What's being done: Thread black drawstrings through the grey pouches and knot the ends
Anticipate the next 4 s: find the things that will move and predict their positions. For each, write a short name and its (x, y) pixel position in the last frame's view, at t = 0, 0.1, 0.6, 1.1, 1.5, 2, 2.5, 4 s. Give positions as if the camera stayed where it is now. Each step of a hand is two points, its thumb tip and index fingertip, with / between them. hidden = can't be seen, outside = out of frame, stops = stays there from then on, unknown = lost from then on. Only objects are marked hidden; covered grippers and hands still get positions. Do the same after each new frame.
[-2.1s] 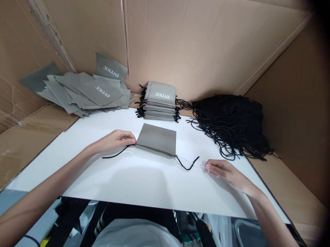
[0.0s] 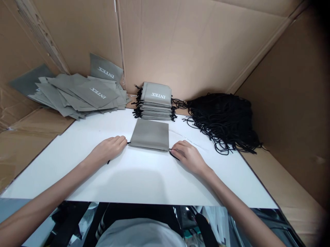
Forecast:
grey INTEX pouch: (151, 135) (152, 135) (157, 135) (158, 135) (157, 135) (151, 134) (149, 134) (160, 163)
black drawstring: (172, 152) (173, 152) (180, 151) (181, 149) (181, 152) (180, 149) (179, 151) (204, 168)
left hand: (117, 142)/(123, 145) (118, 142)/(124, 145) (114, 138)/(118, 141) (133, 146)/(134, 139) (137, 145)/(138, 148) (128, 139)/(132, 143) (127, 140)/(128, 142) (145, 133)/(142, 141)
right hand: (173, 150)/(173, 155) (174, 150)/(175, 155) (186, 150)/(186, 155) (184, 150)/(183, 154) (186, 151)/(187, 156) (195, 151)/(195, 156) (196, 154)/(197, 158) (184, 146)/(196, 155)

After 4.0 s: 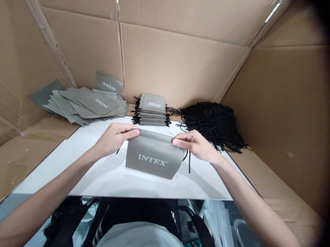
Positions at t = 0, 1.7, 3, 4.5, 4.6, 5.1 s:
grey INTEX pouch: (154, 155) (168, 174) (175, 175) (173, 173) (171, 172) (175, 173)
black drawstring: (188, 156) (135, 157) (144, 155) (145, 157) (143, 155) (145, 150)
left hand: (142, 131)/(140, 139) (145, 142)/(148, 147) (151, 143)/(151, 155) (141, 143)/(145, 147) (148, 147)/(150, 155) (137, 150)/(134, 156)
right hand: (172, 140)/(183, 149) (182, 151)/(194, 155) (190, 151)/(200, 157) (191, 156)/(194, 159) (190, 157)/(193, 160) (193, 158)/(196, 161)

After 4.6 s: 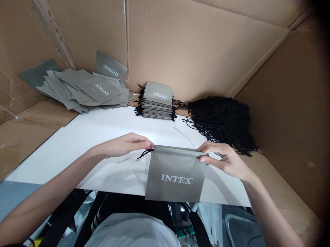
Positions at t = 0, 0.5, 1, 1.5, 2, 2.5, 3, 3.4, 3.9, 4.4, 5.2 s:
grey INTEX pouch: (176, 174) (179, 174) (175, 173) (171, 173) (141, 166) (130, 170) (134, 165) (135, 163) (137, 162) (138, 160) (140, 159)
black drawstring: (146, 152) (148, 147) (141, 143) (137, 145) (181, 153) (173, 155) (182, 157) (180, 159) (171, 157) (175, 154) (175, 155)
left hand: (151, 145)/(153, 152) (139, 147)/(135, 152) (130, 143)/(126, 147) (126, 141)/(126, 137) (152, 144)/(154, 145) (124, 149)/(118, 149) (122, 142)/(117, 144) (120, 140)/(117, 143) (123, 141)/(118, 144) (122, 140)/(118, 142) (124, 140)/(118, 141)
right hand: (199, 159)/(201, 162) (202, 160)/(204, 163) (200, 160)/(202, 162) (196, 159)/(199, 162) (181, 154)/(172, 146) (183, 159)/(183, 162) (194, 161)/(196, 167) (195, 164)/(197, 170) (190, 163)/(183, 152) (180, 156)/(176, 160) (178, 151)/(172, 154)

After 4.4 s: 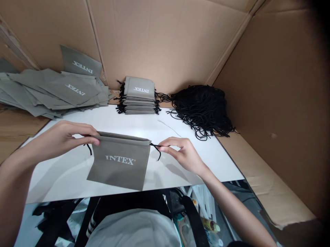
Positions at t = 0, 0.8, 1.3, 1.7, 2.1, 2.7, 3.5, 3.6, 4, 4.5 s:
grey INTEX pouch: (120, 160) (123, 158) (120, 160) (123, 164) (128, 164) (134, 161) (166, 166) (167, 165) (166, 164) (164, 163)
black drawstring: (156, 148) (156, 148) (161, 144) (167, 146) (161, 149) (168, 152) (125, 144) (125, 145) (124, 145) (131, 147)
left hand: (99, 142)/(96, 145) (100, 141)/(96, 144) (103, 140)/(97, 144) (106, 137)/(97, 145) (112, 140)/(104, 147) (119, 138)/(110, 145) (117, 148)/(117, 151) (115, 148)/(113, 153) (113, 144)/(113, 150) (120, 139)/(126, 138)
right hand: (160, 149)/(159, 152) (157, 144)/(154, 147) (170, 147)/(169, 153) (178, 149)/(177, 155) (176, 140)/(169, 130) (158, 146)/(163, 151) (177, 136)/(180, 141) stops

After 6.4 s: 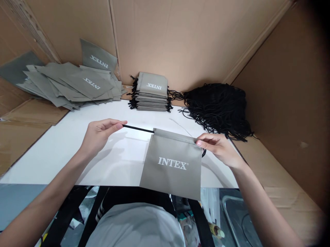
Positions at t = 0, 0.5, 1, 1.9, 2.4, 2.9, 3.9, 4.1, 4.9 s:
grey INTEX pouch: (173, 162) (164, 161) (144, 167) (122, 157) (121, 158) (128, 159) (120, 158) (120, 159) (124, 161)
black drawstring: (138, 128) (133, 127) (178, 153) (166, 144) (166, 146) (161, 151) (166, 144) (166, 145) (164, 150)
left hand: (125, 125)/(125, 125) (121, 123)/(120, 125) (156, 147)/(145, 147) (128, 141)/(118, 143) (129, 141)/(119, 144) (133, 143)/(123, 145) (125, 142)/(115, 144) (125, 143)/(115, 145) (133, 145)/(121, 148)
right hand: (195, 142)/(198, 148) (188, 142)/(191, 147) (166, 145)/(168, 146) (180, 154)/(182, 157) (181, 155)/(183, 158) (159, 149)/(159, 153) (182, 151)/(181, 157) (182, 151)/(181, 158) (162, 149)/(160, 154)

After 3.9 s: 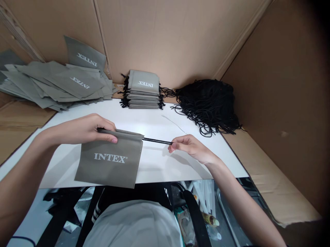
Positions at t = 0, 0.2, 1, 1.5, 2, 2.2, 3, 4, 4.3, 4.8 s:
black drawstring: (157, 141) (157, 142) (154, 146) (154, 141) (155, 142) (149, 144) (150, 145) (149, 140) (147, 141) (148, 144)
left hand: (115, 141)/(104, 144) (115, 142)/(104, 145) (123, 144)/(110, 147) (117, 141)/(106, 144) (116, 141)/(105, 144) (115, 142)/(104, 144) (113, 140)/(105, 143) (111, 137)/(99, 140) (112, 138)/(100, 141) (116, 140)/(105, 143)
right hand: (172, 147)/(171, 153) (172, 147)/(172, 154) (151, 145)/(150, 151) (167, 145)/(167, 148) (168, 147)/(167, 149) (165, 148)/(161, 145) (154, 149)/(154, 152) (161, 146)/(160, 153) (162, 145)/(157, 145) (146, 141)/(146, 144)

